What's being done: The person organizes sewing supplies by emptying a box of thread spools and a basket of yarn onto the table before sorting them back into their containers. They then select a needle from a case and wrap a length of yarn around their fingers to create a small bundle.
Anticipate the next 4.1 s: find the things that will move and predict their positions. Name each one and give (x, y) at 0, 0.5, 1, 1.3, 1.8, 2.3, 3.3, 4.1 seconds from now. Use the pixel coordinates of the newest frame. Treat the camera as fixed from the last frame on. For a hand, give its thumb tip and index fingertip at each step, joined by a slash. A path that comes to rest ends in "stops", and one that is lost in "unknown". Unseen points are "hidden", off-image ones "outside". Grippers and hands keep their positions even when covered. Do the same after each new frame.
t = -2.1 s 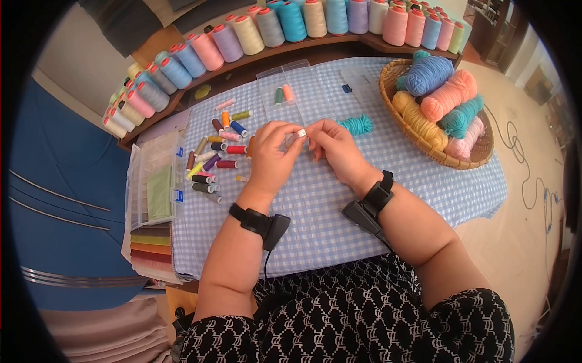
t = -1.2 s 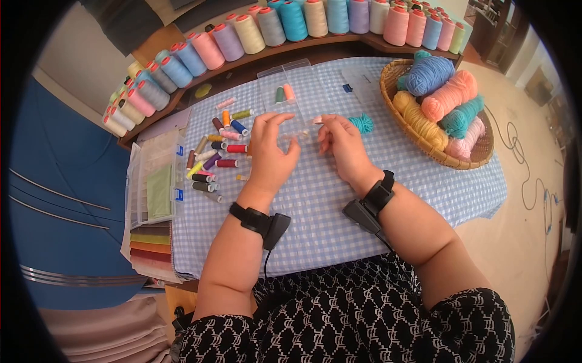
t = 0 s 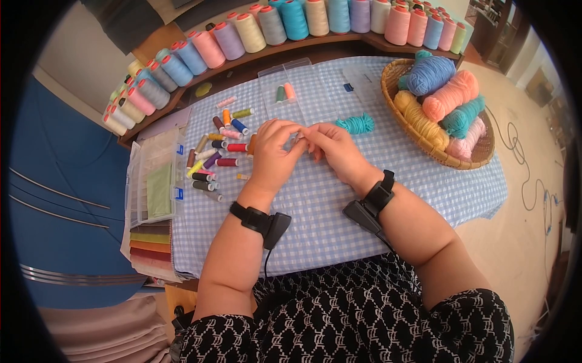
small rolled white measuring tape: (301, 134) (301, 133) (303, 133) (314, 126) (306, 131) stops
right hand: (305, 129)/(302, 140) (308, 127)/(306, 134) (310, 131)/(303, 138) (321, 124)/(310, 129) (314, 125)/(303, 134) (307, 129)/(305, 135) (304, 131)/(304, 136) (311, 128)/(307, 134)

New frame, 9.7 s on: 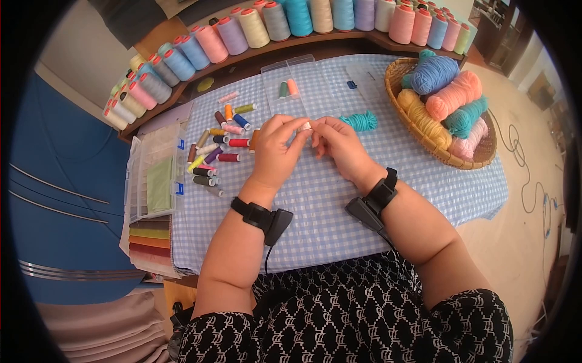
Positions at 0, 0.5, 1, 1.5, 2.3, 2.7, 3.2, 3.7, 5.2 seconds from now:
right hand: (314, 121)/(310, 131) (314, 122)/(309, 128) (311, 127)/(307, 134) (314, 122)/(310, 130) (314, 119)/(312, 131) (309, 126)/(307, 138) (312, 123)/(309, 130) (308, 129)/(306, 134) (306, 134)/(303, 136)

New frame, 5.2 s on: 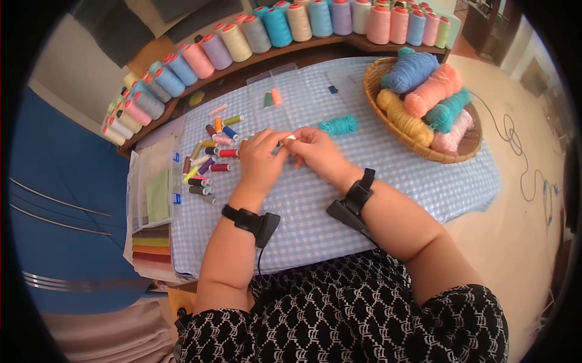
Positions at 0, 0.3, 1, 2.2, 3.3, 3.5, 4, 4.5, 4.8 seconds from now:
small rolled white measuring tape: (290, 138) (295, 137) hidden (292, 143) (284, 155) (283, 159) (289, 172) (265, 184) (258, 196)
small clear plastic box with blue latch: (347, 83) (347, 83) (345, 89) (269, 202) (259, 179) (262, 176) (257, 181) (247, 192) (249, 193)
left hand: (289, 145)/(289, 136) (293, 145)/(298, 128) (357, 80)/(328, 83) (273, 217)/(265, 188) (251, 186)/(248, 187) (251, 177)/(251, 179) (240, 168)/(240, 168) (216, 165)/(235, 170) (217, 166)/(238, 171)
right hand: (286, 142)/(285, 144) (289, 139)/(288, 141) (279, 160)/(274, 150) (286, 149)/(282, 142) (279, 159)/(276, 155) (281, 164)/(278, 160) (288, 179)/(288, 176) (265, 192)/(264, 184) (264, 202)/(261, 194)

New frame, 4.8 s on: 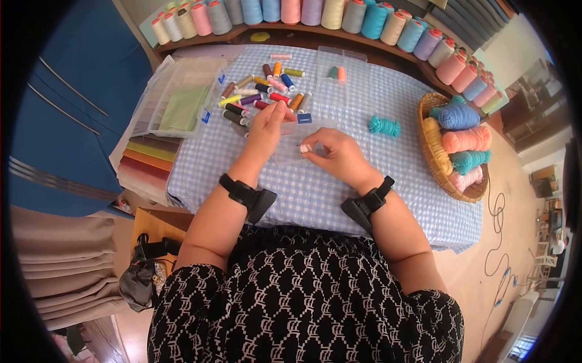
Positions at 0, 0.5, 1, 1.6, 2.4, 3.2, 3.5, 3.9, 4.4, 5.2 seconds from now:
small rolled white measuring tape: (305, 148) (303, 153) (303, 155) (303, 156) (315, 157) hidden hidden hidden hidden hidden
small clear plastic box with blue latch: (298, 142) (296, 142) (296, 143) (296, 143) (320, 153) (283, 117) (201, 65) (205, 69) (201, 78) (204, 70)
left hand: (280, 103)/(292, 118) (279, 103)/(292, 119) (279, 102)/(293, 119) (278, 102)/(293, 119) (313, 160)/(319, 151) (266, 135)/(281, 90) (189, 78)/(197, 51) (195, 72)/(206, 54) (195, 84)/(207, 62) (360, 116)/(363, 99)
right hand: (308, 156)/(309, 147) (307, 158)/(309, 152) (308, 157)/(308, 152) (308, 158)/(307, 155) (352, 114)/(344, 120) (355, 112)/(347, 118) (350, 113)/(343, 118) (349, 114)/(342, 119) (348, 115)/(341, 120) (388, 129)/(389, 114)

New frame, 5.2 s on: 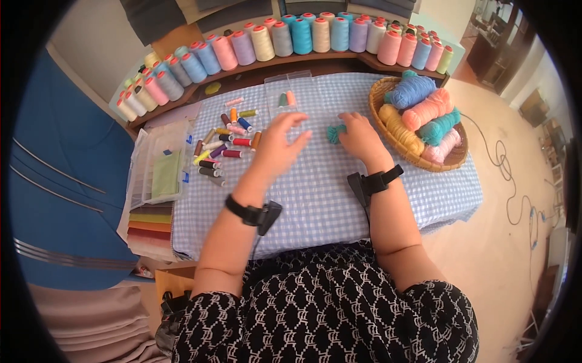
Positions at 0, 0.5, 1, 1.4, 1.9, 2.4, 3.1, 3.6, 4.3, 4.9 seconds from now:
small teal yarn bundle: (338, 134) (313, 137) (308, 139) (307, 142) (309, 140) (309, 142) (295, 139) (299, 145) (306, 169) (300, 170)
left hand: (306, 134)/(303, 119) (310, 138)/(309, 125) (302, 134)/(304, 127) (303, 135)/(306, 130) (301, 132)/(303, 131) (300, 132)/(301, 130) (307, 141)/(306, 135) (307, 145)/(306, 124) (315, 147)/(312, 147) (311, 144)/(306, 142)
right hand: (344, 133)/(341, 119) (314, 140)/(315, 132) (315, 127)/(314, 128) (312, 130)/(313, 131) (316, 125)/(319, 131) (317, 126)/(318, 132) (314, 127)/(312, 143) (312, 132)/(309, 139) (323, 120)/(320, 122) (310, 138)/(305, 132)

